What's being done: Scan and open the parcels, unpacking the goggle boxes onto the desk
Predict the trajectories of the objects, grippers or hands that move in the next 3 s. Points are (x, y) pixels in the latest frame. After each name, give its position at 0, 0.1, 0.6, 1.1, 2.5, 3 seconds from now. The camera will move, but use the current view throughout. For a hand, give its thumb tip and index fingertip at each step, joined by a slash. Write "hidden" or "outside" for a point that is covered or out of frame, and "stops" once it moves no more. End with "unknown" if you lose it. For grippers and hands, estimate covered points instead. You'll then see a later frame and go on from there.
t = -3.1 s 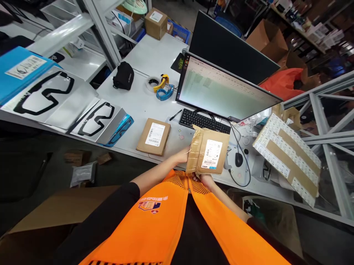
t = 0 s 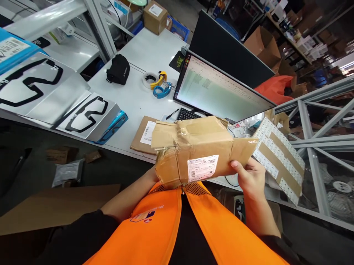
worn taped cardboard parcel: (200, 151) (201, 151) (192, 164) (191, 171) (179, 175) (178, 178)
silver goggle box: hidden hidden (200, 163) (204, 169) (192, 170) (193, 175)
right hand: (230, 160)/(229, 158) (230, 160)/(229, 158) (244, 154)/(228, 155) (236, 155)/(229, 149) (240, 182)/(237, 174) (217, 174)/(211, 162)

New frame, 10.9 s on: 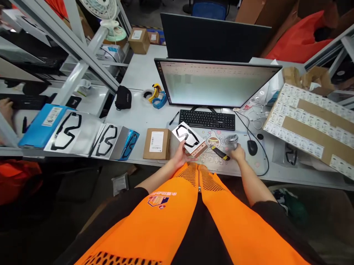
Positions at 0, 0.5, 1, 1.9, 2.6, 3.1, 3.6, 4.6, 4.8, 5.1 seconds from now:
silver goggle box: (189, 139) (198, 136) (167, 138) (96, 142) stops
small flat cardboard parcel: (157, 144) (157, 144) (157, 144) (157, 143) (191, 150) stops
gray barcode scanner: (232, 141) (222, 159) (232, 142) (227, 142) (227, 142) (227, 143) (214, 146) (231, 144) (232, 144) hidden
left hand: (185, 140)/(192, 142) (193, 137)/(198, 139) unknown
right hand: (230, 150)/(234, 146) (224, 167)/(222, 159) (231, 149)/(235, 146) (226, 148)/(232, 142) (214, 134)/(217, 127) (227, 148)/(235, 143) (215, 153)/(214, 149) (227, 149)/(236, 146) (229, 146)/(241, 143) (225, 134)/(228, 128)

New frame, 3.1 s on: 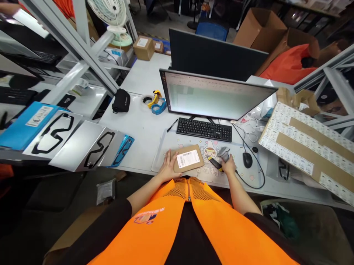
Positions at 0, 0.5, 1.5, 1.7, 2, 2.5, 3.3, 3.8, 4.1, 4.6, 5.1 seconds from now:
small flat cardboard parcel: (188, 158) (187, 159) (187, 160) (187, 160) (187, 159) (187, 160) (178, 163) (178, 161) stops
gray barcode scanner: (224, 154) (212, 157) (228, 156) (229, 156) hidden hidden (229, 160) stops
yellow and black utility knife: (215, 163) (215, 163) (215, 163) (215, 163) (215, 163) (215, 163) (209, 162) (198, 160) (199, 160) (209, 168) (204, 178)
left hand: (180, 175)/(176, 153) (181, 176)/(177, 154) (180, 176)/(177, 155) (180, 175)/(176, 155) (180, 174)/(176, 155) (180, 174)/(180, 159) (170, 154)/(171, 148) (169, 151)/(168, 152) (169, 153)/(168, 154) (169, 153)/(167, 154) (165, 156)/(164, 158)
right hand: (224, 160)/(231, 155) (213, 165)/(212, 161) (223, 160)/(232, 158) (226, 158)/(237, 155) (222, 145)/(225, 139) (215, 142)/(217, 136) (206, 162)/(207, 159) (196, 161)/(195, 156) (197, 161)/(195, 155) (197, 155)/(199, 162) (199, 165)/(199, 170)

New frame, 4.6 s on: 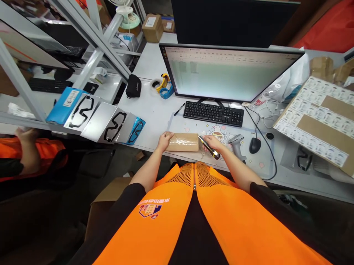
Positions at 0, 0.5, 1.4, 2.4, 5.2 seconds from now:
small flat cardboard parcel: (183, 142) (184, 141) (179, 145) (174, 151) (219, 205)
small silver goggle box: hidden hidden hidden (177, 153) (183, 146)
yellow and black utility knife: (210, 148) (205, 157) (218, 140) (223, 147) (223, 147)
left hand: (173, 133)/(172, 135) (170, 136)/(170, 138) (178, 145)/(178, 135) (174, 145)/(180, 143) (192, 149)/(193, 138)
right hand: (200, 136)/(202, 143) (202, 146)/(201, 151) (215, 142)/(217, 138) (186, 156)/(182, 158) (247, 243)/(245, 226)

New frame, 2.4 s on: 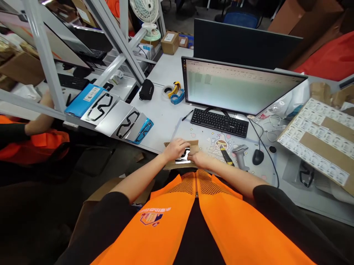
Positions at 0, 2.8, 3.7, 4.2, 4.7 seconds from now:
small flat cardboard parcel: (181, 154) (224, 212) hidden hidden hidden
small silver goggle box: (184, 155) (192, 149) (205, 159) (212, 164) (199, 133)
left hand: (182, 148)/(188, 146) (200, 152)/(202, 143) unknown
right hand: (193, 160)/(188, 162) (253, 254)/(250, 237) outside (238, 161)/(247, 156) (235, 160)/(235, 157)

